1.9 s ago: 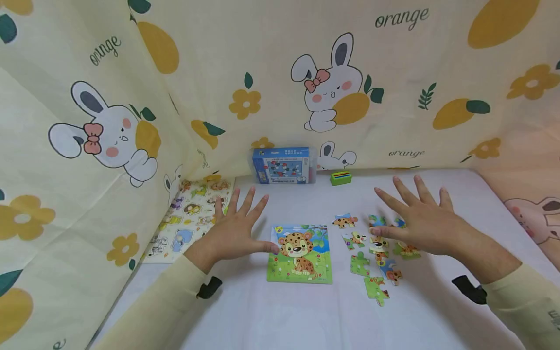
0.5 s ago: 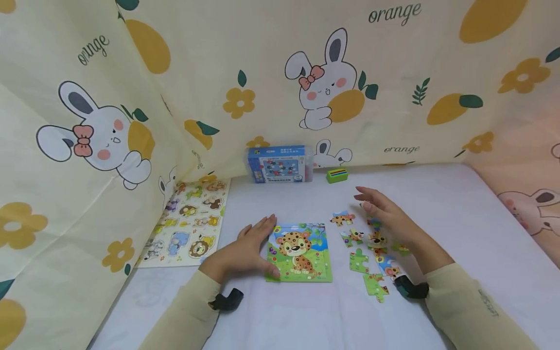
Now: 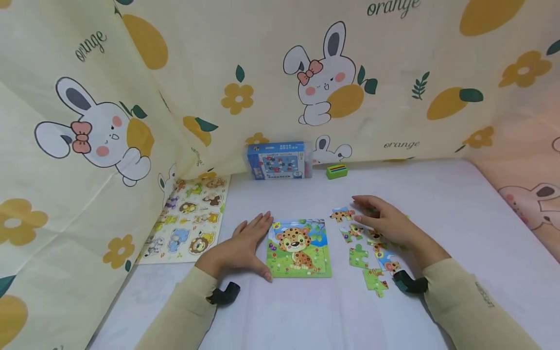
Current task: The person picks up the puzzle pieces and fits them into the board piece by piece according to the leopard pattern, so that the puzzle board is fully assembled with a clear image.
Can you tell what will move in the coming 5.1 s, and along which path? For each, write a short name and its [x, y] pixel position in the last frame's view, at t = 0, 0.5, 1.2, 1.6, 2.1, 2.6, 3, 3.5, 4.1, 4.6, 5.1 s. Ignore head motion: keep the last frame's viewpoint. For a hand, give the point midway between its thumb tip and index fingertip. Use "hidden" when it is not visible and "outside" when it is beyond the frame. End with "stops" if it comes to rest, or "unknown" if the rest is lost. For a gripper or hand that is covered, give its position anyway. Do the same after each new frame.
blue sky and tree corner puzzle piece: hidden hidden [377, 214] [379, 211] [363, 209] [321, 224] [317, 227] stops
right hand: [358, 207] [361, 207] [379, 209] [381, 211] [365, 205] [328, 222] [326, 231] [320, 248] [320, 245] [338, 220] [379, 185]

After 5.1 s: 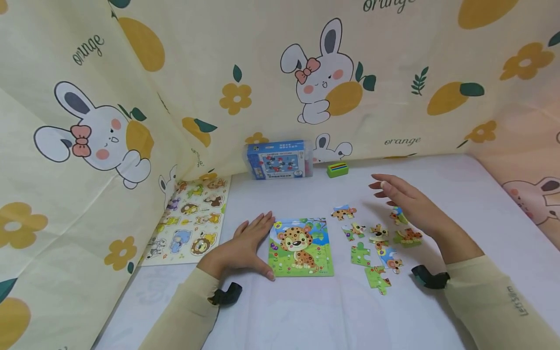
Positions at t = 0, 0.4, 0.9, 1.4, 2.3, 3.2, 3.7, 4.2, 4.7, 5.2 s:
blue corner puzzle piece with leopard ear: [391, 262] [391, 262] [391, 262] [391, 262] [382, 246] [327, 227] [294, 226] [283, 228] stops
right hand: [380, 183] [380, 184] [387, 187] [391, 236] [385, 247] [334, 224] [302, 223] [292, 225] [288, 244] [285, 244]

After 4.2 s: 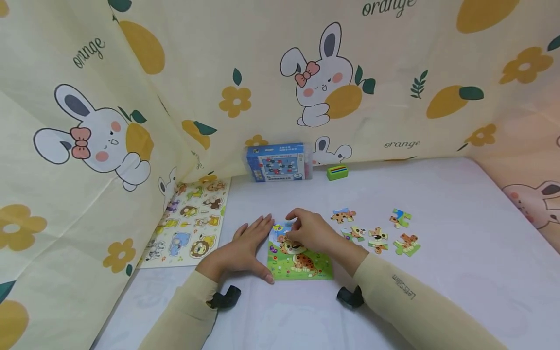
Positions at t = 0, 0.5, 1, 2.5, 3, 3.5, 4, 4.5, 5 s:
spotted leopard forehead puzzle piece: [343, 215] [343, 215] [343, 215] [343, 215] [343, 215] [341, 212] [321, 216] [299, 229] [295, 232]
right hand: [291, 228] [287, 246] [284, 247] [361, 190] [352, 212] [352, 208] [333, 210] [309, 222] [303, 225]

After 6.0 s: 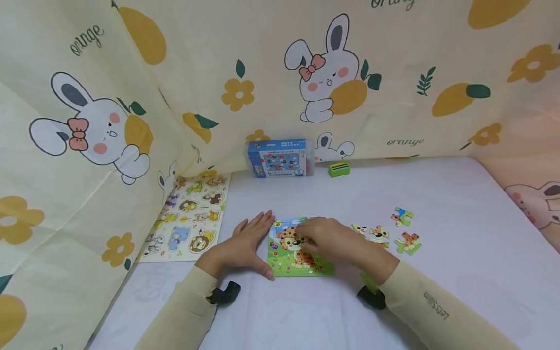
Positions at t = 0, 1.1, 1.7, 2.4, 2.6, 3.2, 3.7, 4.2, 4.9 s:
blue and green puzzle piece with tail tip: [403, 216] [403, 216] [403, 216] [403, 216] [403, 216] [403, 216] [404, 215] [400, 207] [359, 206]
right hand: [304, 238] [306, 246] [335, 208] [411, 172] [419, 178] [407, 198] [402, 213] [400, 202] [365, 201]

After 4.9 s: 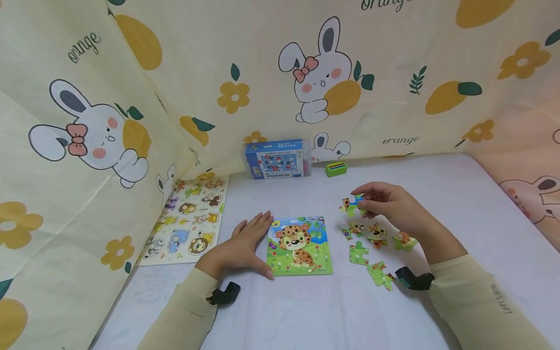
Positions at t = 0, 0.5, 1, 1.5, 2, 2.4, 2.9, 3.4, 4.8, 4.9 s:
blue and green puzzle piece with tail tip: [353, 204] [323, 220] [318, 239] stops
right hand: [361, 200] [333, 214] [322, 235] [323, 237] [321, 239] [320, 239] [320, 241] [319, 259] [331, 234] [338, 227]

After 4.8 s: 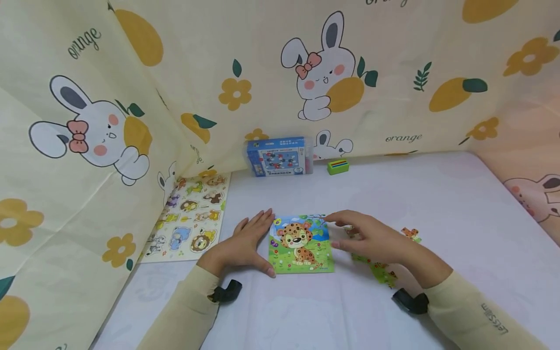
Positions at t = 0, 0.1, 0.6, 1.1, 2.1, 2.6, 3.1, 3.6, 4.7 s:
puzzle piece with flowers and leopard cheek: [355, 227] [355, 227] [355, 227] [354, 229] [343, 227] [324, 236] [300, 239] [282, 241] [279, 242]
right hand: [333, 232] [341, 225] [372, 202] [365, 220] [358, 222] [341, 234] [317, 239] [295, 241] [290, 257]

